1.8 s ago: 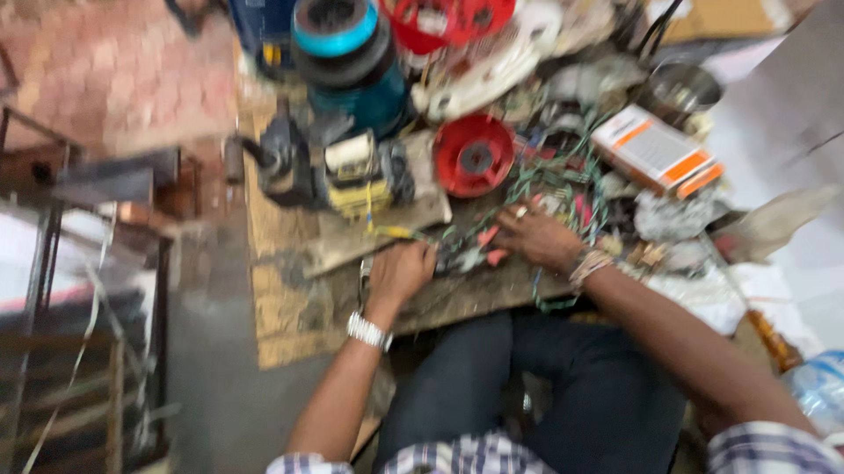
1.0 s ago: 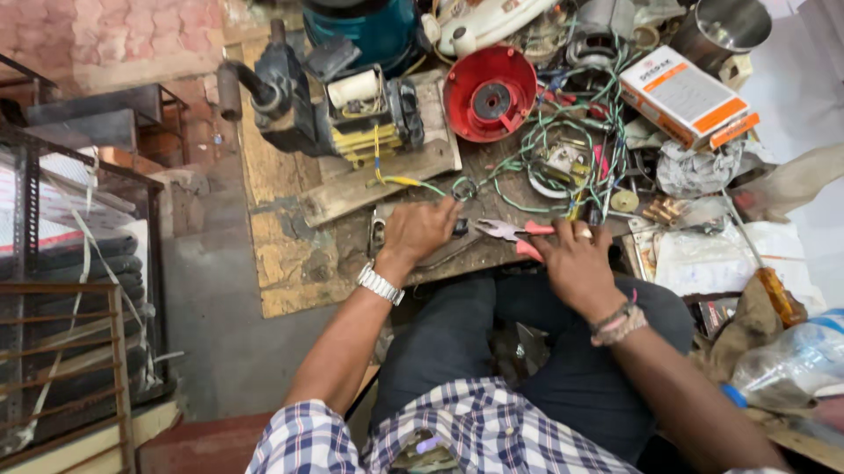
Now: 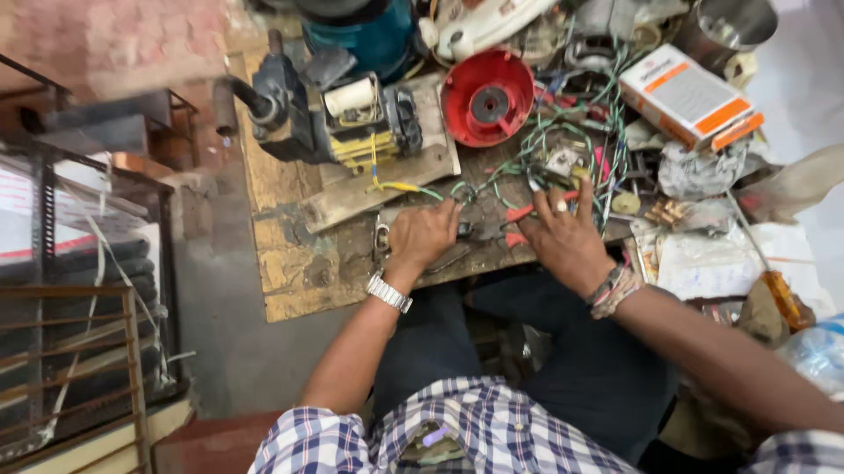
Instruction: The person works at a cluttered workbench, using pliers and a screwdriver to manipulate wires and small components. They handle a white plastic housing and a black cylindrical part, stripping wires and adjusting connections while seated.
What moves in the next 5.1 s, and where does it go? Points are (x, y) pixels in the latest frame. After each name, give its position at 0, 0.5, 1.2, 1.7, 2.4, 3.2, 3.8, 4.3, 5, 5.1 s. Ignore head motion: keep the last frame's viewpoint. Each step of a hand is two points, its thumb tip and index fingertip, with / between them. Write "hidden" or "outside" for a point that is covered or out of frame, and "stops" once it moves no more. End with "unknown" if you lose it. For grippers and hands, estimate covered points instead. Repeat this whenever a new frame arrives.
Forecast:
pliers with pink-red handles: (516, 226) (525, 259) (586, 235) (583, 248) (520, 320) (521, 307) (509, 304) (536, 318) (572, 293) (573, 269)
clothes iron body with black handle and cream underside: (442, 232) (455, 284) (457, 241) (511, 238) (502, 197) (516, 205) (515, 205) (528, 223) (484, 243) (471, 247)
left hand: (461, 206)/(447, 212) (473, 258)/(462, 262) (483, 217)/(474, 222) (537, 230)/(529, 217) (530, 203)/(491, 182) (534, 211)/(508, 185) (532, 218)/(507, 187) (545, 244)/(541, 209) (482, 248)/(477, 237) (474, 242)/(475, 233)
right hand: (529, 235)/(529, 222) (546, 260)/(539, 250) (574, 266)/(571, 233) (565, 270)/(571, 244) (520, 356)/(505, 320) (541, 310)/(510, 310) (523, 309)/(496, 306) (540, 327)/(519, 324) (556, 336)/(549, 311) (589, 302)/(587, 262)

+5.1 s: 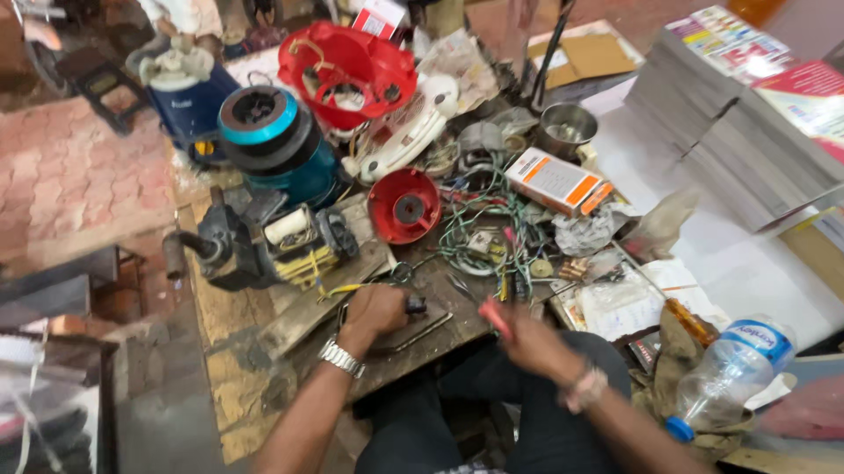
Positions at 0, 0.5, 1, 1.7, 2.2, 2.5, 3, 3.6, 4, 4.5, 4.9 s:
pliers with pink-red handles: (489, 313) (460, 262) (457, 265) (454, 265) (435, 249) (453, 275) (445, 261) (441, 263) (448, 262) (441, 261) (441, 257)
clothes iron body with black handle and cream underside: (402, 316) (397, 295) stops
left hand: (404, 311)/(403, 304) (398, 296)/(396, 292) (401, 298)/(395, 293) (400, 299)/(395, 294) (401, 300)/(395, 294) (401, 299)/(394, 293) stops
right hand: (509, 337)/(499, 305) (472, 269)/(471, 259) (474, 267)/(468, 260) (467, 268)/(459, 252) (453, 243)/(450, 239) (464, 280)/(467, 266) (442, 275)/(450, 266) (444, 277)/(449, 259) (460, 265)/(462, 255) (447, 266)/(451, 249) (451, 261)/(441, 240)

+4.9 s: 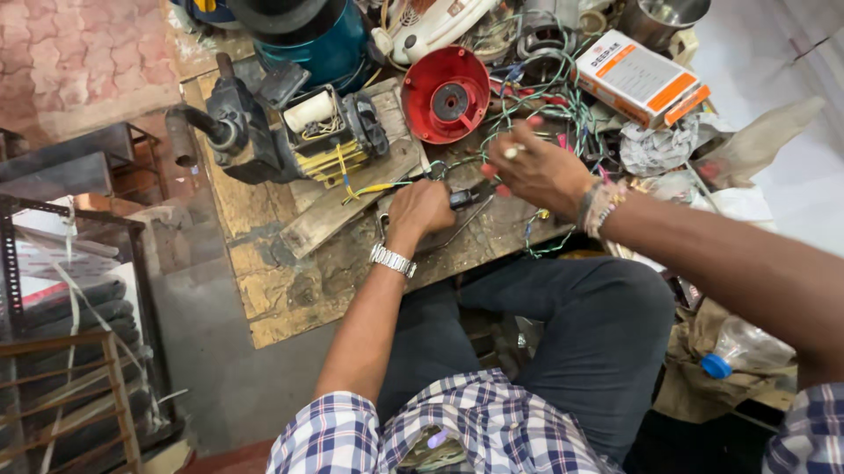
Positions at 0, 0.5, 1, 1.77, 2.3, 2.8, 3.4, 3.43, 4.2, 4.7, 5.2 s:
pliers with pink-red handles: (498, 178) (487, 179) (485, 180) (536, 197) (561, 194) stops
left hand: (444, 214)/(438, 205) (444, 214)/(438, 205) (446, 213)/(439, 204) (448, 214)/(443, 203) (459, 220)/(455, 201) (453, 221)/(450, 200) (457, 223)/(458, 199) (457, 223)/(458, 199) (455, 223)/(454, 197) (456, 224)/(449, 203) (457, 223)/(448, 201)
right hand: (510, 183)/(501, 156) (504, 197)/(509, 178) (501, 188)/(501, 161) (556, 197)/(546, 185) (478, 208)/(472, 192) (478, 209)/(469, 190) (476, 207)/(476, 194) (476, 208)/(475, 194) (477, 206)/(473, 190) (476, 210)/(479, 193) (477, 208)/(472, 192)

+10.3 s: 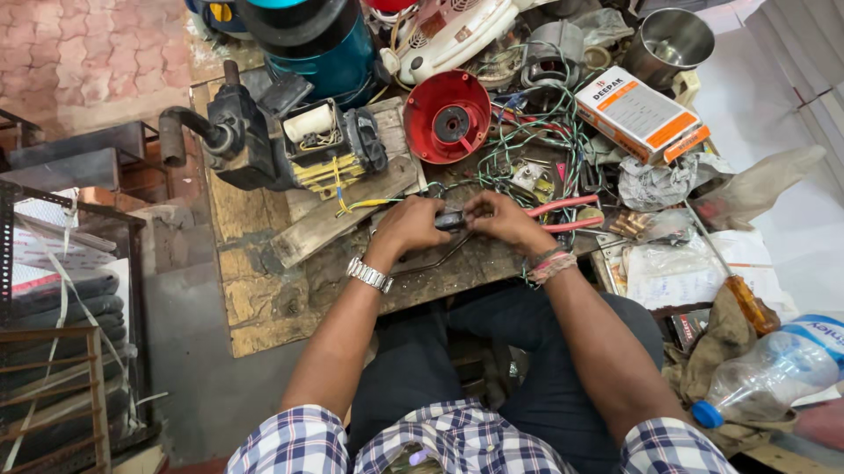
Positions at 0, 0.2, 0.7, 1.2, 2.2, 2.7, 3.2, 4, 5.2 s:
clothes iron body with black handle and cream underside: (437, 229) (438, 231) (436, 233) (430, 232) (426, 238) (435, 240) (379, 222) (336, 188) (441, 192)
left hand: (446, 238)/(439, 218) (446, 240)/(438, 222) (440, 241)/(442, 220) (440, 242)/(441, 216) (443, 248)/(440, 221) (462, 239)/(455, 220) (390, 216)/(381, 208) (275, 175)/(299, 180) (388, 165)/(413, 184)
right hand: (472, 224)/(467, 211) (470, 233)/(467, 218) (467, 232)/(466, 222) (470, 233)/(461, 216) (486, 202)/(484, 193) (507, 187)/(500, 191) (486, 210)/(479, 209) (355, 320)/(357, 317) (480, 201)/(465, 198)

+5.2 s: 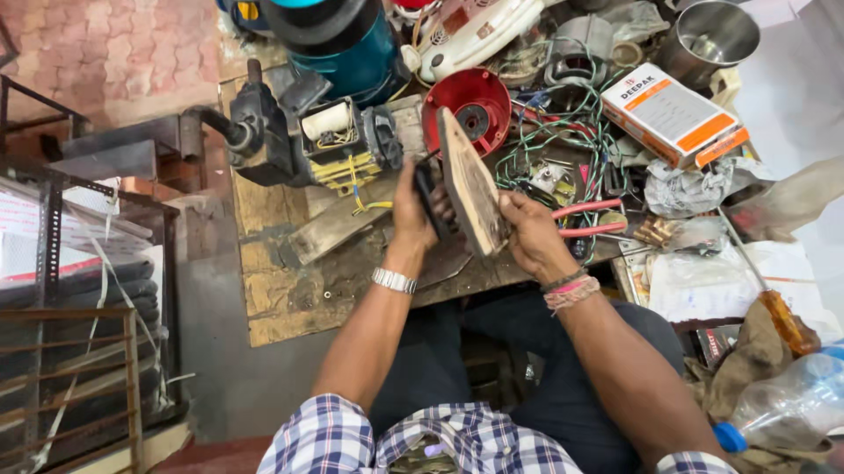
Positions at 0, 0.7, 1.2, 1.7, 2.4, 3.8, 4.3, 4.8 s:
left hand: (408, 159)/(433, 179) (420, 177)/(427, 168) (433, 187)/(415, 156) (437, 181)/(427, 151) (437, 185)/(427, 153) (437, 187)/(425, 153) (436, 188)/(426, 155) (432, 191)/(424, 163)
right hand: (502, 197)/(487, 194) (491, 203)/(486, 191) (496, 199)/(498, 182) (476, 211)/(488, 184) (537, 266)/(515, 254) (479, 245)/(484, 235) (485, 252)/(481, 243) (500, 223)/(507, 204)

